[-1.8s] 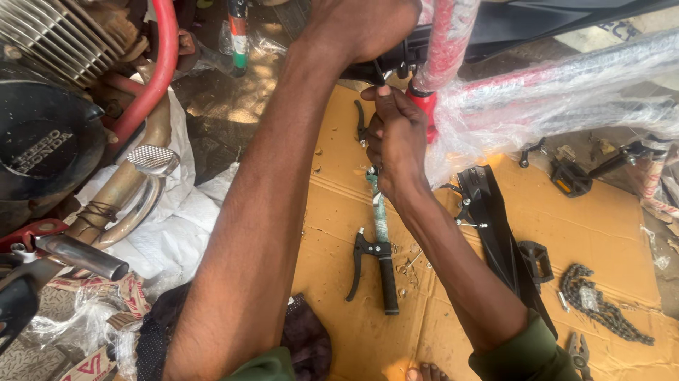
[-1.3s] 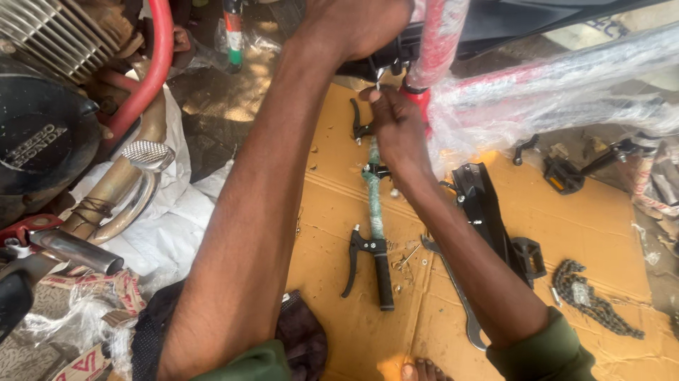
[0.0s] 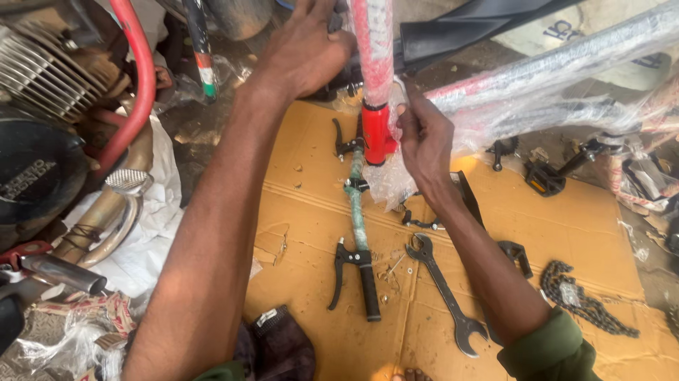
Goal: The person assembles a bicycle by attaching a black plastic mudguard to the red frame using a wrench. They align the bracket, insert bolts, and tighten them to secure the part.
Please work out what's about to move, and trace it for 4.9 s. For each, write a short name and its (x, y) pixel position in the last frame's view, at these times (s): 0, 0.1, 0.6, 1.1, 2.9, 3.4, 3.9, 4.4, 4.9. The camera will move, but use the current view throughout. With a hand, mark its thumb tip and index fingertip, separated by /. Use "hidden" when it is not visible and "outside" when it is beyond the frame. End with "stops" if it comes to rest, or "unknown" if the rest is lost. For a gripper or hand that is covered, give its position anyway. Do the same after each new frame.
red bicycle frame with fork, wrapped in plastic: (477, 90) (477, 90) (477, 90) (477, 90) (494, 90) (523, 83) (516, 45) (544, 44) (534, 47)
black plastic mudguard: (440, 35) (440, 38) (445, 34) (448, 33) (465, 33) (486, 2) (437, 4) (436, 3) outside
silver ring wrench: (401, 89) (400, 92) (398, 93) (399, 91) (521, 318) hidden hidden hidden hidden
left hand: (340, 42)/outside (341, 42)/outside (376, 27)/outside (367, 32)/(336, 3) outside outside outside outside outside
right hand: (402, 108)/(405, 76) (399, 108)/(401, 76) (398, 111)/(403, 77) (402, 107)/(405, 84) (635, 97)/outside (579, 95)/(563, 79) unknown

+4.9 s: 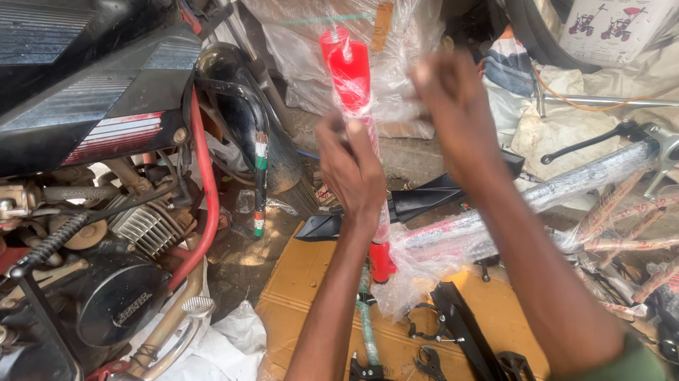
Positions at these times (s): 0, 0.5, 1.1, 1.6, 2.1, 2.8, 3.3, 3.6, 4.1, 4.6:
red bicycle frame with fork, wrapped in plastic: (467, 228) (460, 227) (464, 222) (460, 217) (452, 226) (457, 210) (458, 217) (457, 213) (457, 219) (478, 232)
black plastic mudguard: (414, 201) (411, 200) (416, 199) (414, 194) (411, 199) (414, 189) (409, 191) (410, 192) (410, 194) (428, 202)
left hand: (353, 119)/(344, 116) (314, 65)/(316, 57) (335, 122)/(347, 116) (322, 48)/(322, 23) (327, 92)/(330, 89) (313, 28)/(337, 24) (339, 51)/(335, 32) (334, 50)/(331, 36) (336, 67)/(337, 53) (302, 127)/(304, 107)
right hand: (414, 78)/(411, 75) (347, 83)/(337, 90) (376, 69)/(372, 40) (336, 51)/(341, 38) (371, 99)/(372, 85) (349, 53)/(342, 58) (362, 65)/(362, 69) (358, 78)/(359, 83) (365, 57)/(360, 51) (345, 107)/(342, 101)

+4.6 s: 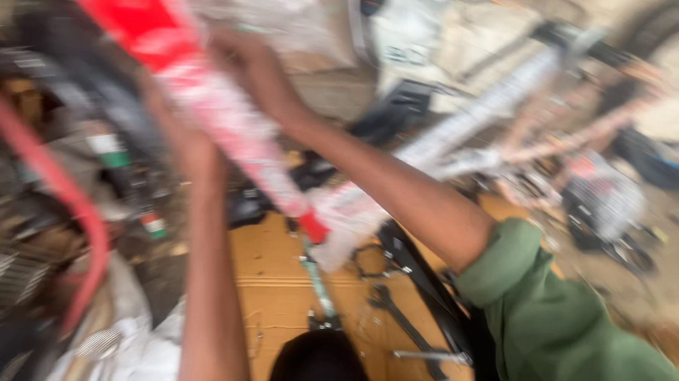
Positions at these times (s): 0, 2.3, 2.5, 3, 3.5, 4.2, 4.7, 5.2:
red bicycle frame with fork, wrapped in plastic: (398, 175) (310, 178) (326, 176) (338, 183) (336, 184) (331, 184) (333, 184) (312, 192)
black plastic mudguard: (339, 153) (319, 176) stops
strip of red-printed packing tape: hidden (530, 176) (530, 176) (530, 176) (509, 178) (507, 177) (518, 234) hidden
left hand: (159, 89)/(156, 59) (378, 164)/(369, 135) (436, 120)/(423, 91) (479, 88)/(438, 65) (475, 90)/(442, 79) (473, 91)/(433, 93) (472, 92)/(430, 89) (443, 95)/(410, 97)
right hand: (212, 50)/(206, 41) (469, 158)/(478, 154) (462, 165)/(476, 161) (463, 181)/(466, 172) (468, 194)/(466, 194) (467, 173)/(461, 187) (492, 252)/(491, 241) (459, 169)/(450, 159)

